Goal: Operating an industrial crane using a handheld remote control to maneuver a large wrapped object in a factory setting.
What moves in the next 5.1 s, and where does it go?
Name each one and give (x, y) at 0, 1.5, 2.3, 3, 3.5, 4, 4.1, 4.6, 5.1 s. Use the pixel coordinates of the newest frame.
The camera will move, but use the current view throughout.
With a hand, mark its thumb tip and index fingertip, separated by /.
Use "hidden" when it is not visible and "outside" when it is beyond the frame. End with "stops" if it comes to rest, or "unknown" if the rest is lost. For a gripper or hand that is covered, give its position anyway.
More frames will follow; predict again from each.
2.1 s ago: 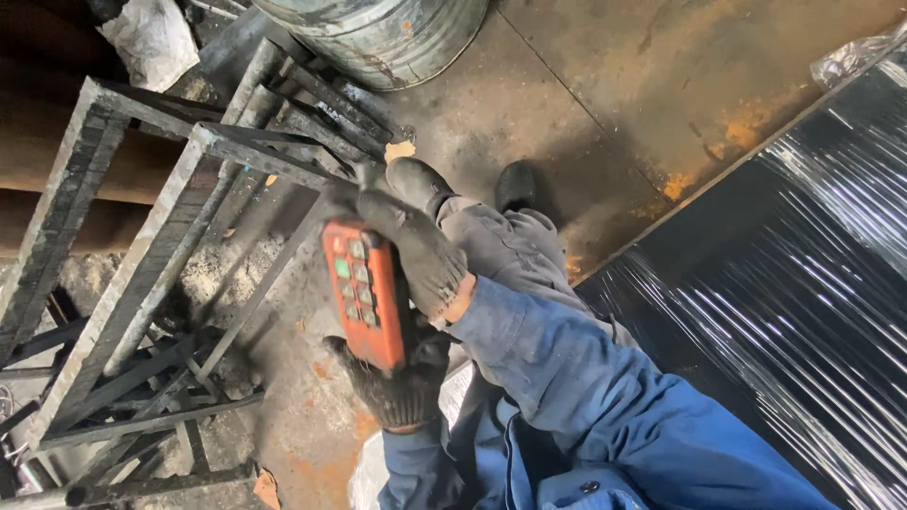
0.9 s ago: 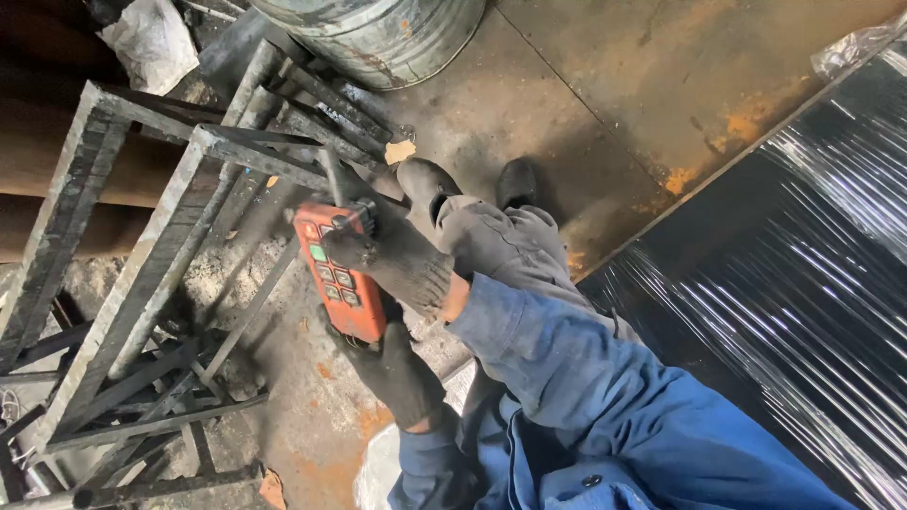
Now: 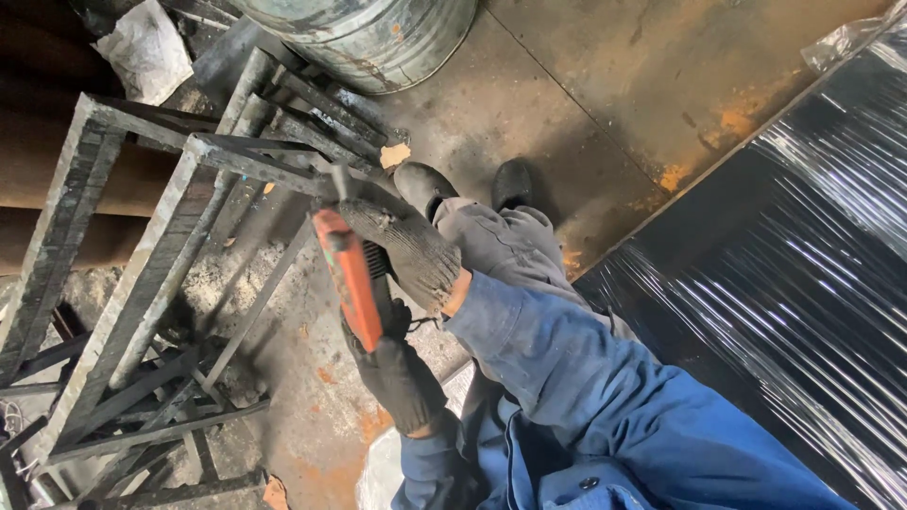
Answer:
orange crane remote control: (354, 278) (360, 256) (328, 280) (350, 269) (390, 293) (383, 293) (383, 288) (355, 278) (323, 293)
left hand: (379, 345)/(355, 301) (384, 327)/(324, 303) (357, 352)/(359, 312) (398, 324)/(312, 322) (335, 342)/(377, 289) (358, 333)/(402, 290) (362, 335)/(399, 294) (365, 325)/(336, 280) (345, 336)/(300, 298)
right hand: (357, 220)/(339, 206) (386, 170)/(334, 182) (366, 188)/(308, 181) (357, 197)/(332, 195) (371, 207)/(340, 218) (366, 198)/(321, 216) (356, 197)/(321, 215) (324, 264)/(325, 181) (323, 265)/(313, 198)

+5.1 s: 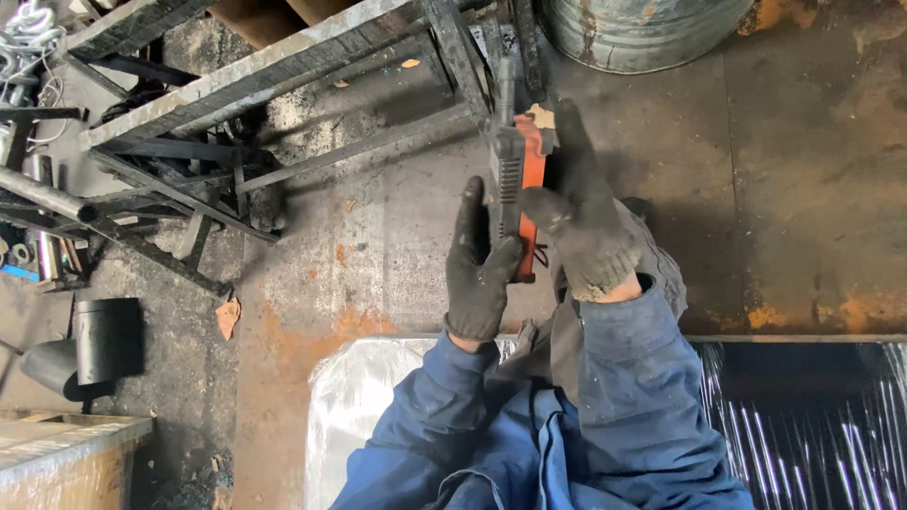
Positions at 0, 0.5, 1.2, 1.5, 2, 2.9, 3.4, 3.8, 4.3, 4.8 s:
orange crane remote control: (519, 195) (513, 222) (506, 195) (519, 186) (601, 100) (523, 86) (556, 76) (569, 68) (488, 135) (482, 145)
left hand: (516, 245)/(486, 185) (465, 246)/(508, 223) (474, 232)/(489, 208) (490, 246)/(488, 200) (467, 51)/(450, 51) (455, 47)/(439, 52) (455, 47)/(437, 48) (452, 94)/(437, 102) (444, 148)/(419, 158) (424, 134)/(408, 136)
right hand: (548, 174)/(573, 109) (562, 158)/(533, 130) (530, 173)/(521, 131) (546, 170)/(537, 131) (612, 100)/(605, 64) (540, 78)/(521, 74) (583, 70)/(576, 54) (595, 63)/(578, 51) (497, 127)/(496, 104) (476, 147)/(489, 103)

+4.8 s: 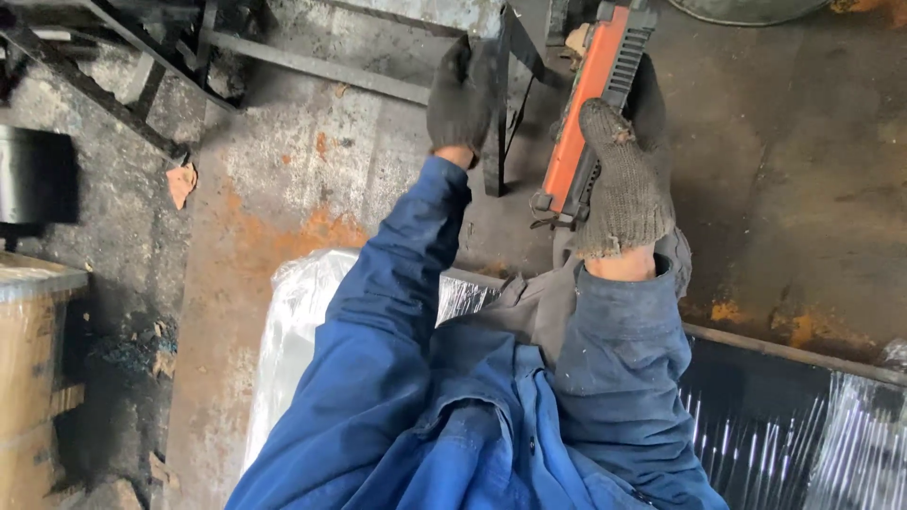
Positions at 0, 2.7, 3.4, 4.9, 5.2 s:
orange crane remote control: (595, 113) (676, 102) (646, 103) (622, 97) (614, 97)
left hand: (491, 52)/(464, 43) outside outside (500, 31)/outside (543, 58)/outside
right hand: (591, 117)/(625, 54) (698, 109)/(698, 70) (659, 108)/(668, 71) (665, 105)/(648, 68) (657, 91)/(640, 32)

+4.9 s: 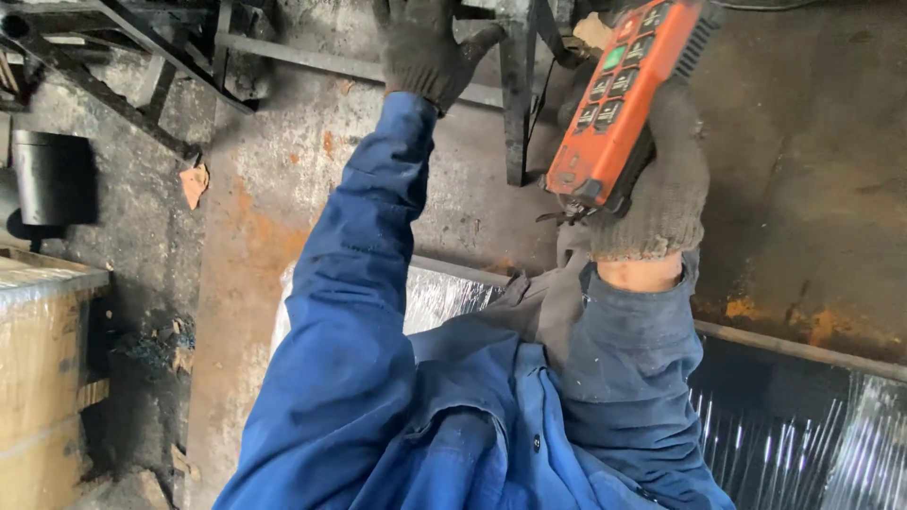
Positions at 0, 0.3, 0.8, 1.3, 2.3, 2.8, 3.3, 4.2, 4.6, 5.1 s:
orange crane remote control: (624, 99) (614, 101) (673, 99) (641, 105) (586, 91) (571, 99) (589, 76) (563, 20) (566, 52) (546, 76)
left hand: (499, 30)/outside (545, 56)/outside (455, 19)/outside (500, 54)/outside (528, 46)/outside (542, 48)/outside unknown
right hand: (668, 108)/(651, 67) (658, 94)/(640, 31) (723, 113)/(703, 64) (684, 113)/(668, 69) (591, 103)/(635, 36) (580, 111)/(616, 44) (647, 71)/(624, 30) (601, 8)/outside (603, 9)/outside (587, 26)/outside

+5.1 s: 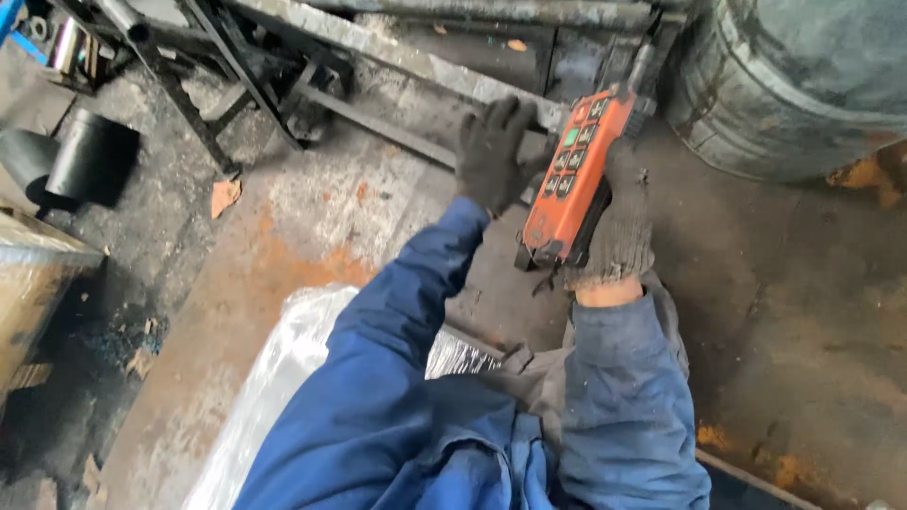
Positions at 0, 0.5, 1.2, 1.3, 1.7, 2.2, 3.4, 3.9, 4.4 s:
orange crane remote control: (584, 176) (585, 175) (615, 185) (624, 183) (645, 189) (653, 190) (665, 201) (664, 197) (659, 191)
left hand: (550, 158)/(535, 103) (553, 146)/(544, 108) (588, 127)/(588, 106) (593, 119)/(589, 106) (599, 119)/(593, 107) (584, 141)/(602, 98) (607, 111)/(571, 117) (587, 145)/(603, 96) (580, 159)/(590, 113)
right hand: (622, 148)/(596, 123) (628, 147)/(611, 119) (659, 157)/(649, 128) (666, 160)/(652, 132) (690, 164)/(676, 141) (699, 168)/(692, 141) (719, 170)/(691, 145) (713, 172)/(694, 143) (707, 166)/(700, 132)

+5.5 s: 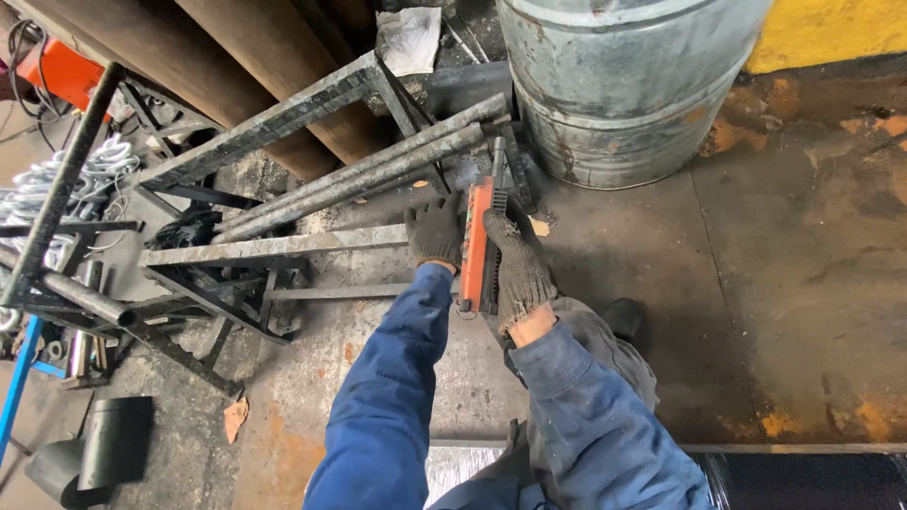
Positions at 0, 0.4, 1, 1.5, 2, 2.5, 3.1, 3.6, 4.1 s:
left hand: (457, 213)/(455, 197) (462, 233)/(450, 201) (475, 254)/(458, 221) (458, 226)/(447, 197) (461, 205)/(455, 206) (457, 226)/(450, 194) (460, 246)/(449, 215) (459, 232)/(451, 202) (463, 216)/(464, 210)

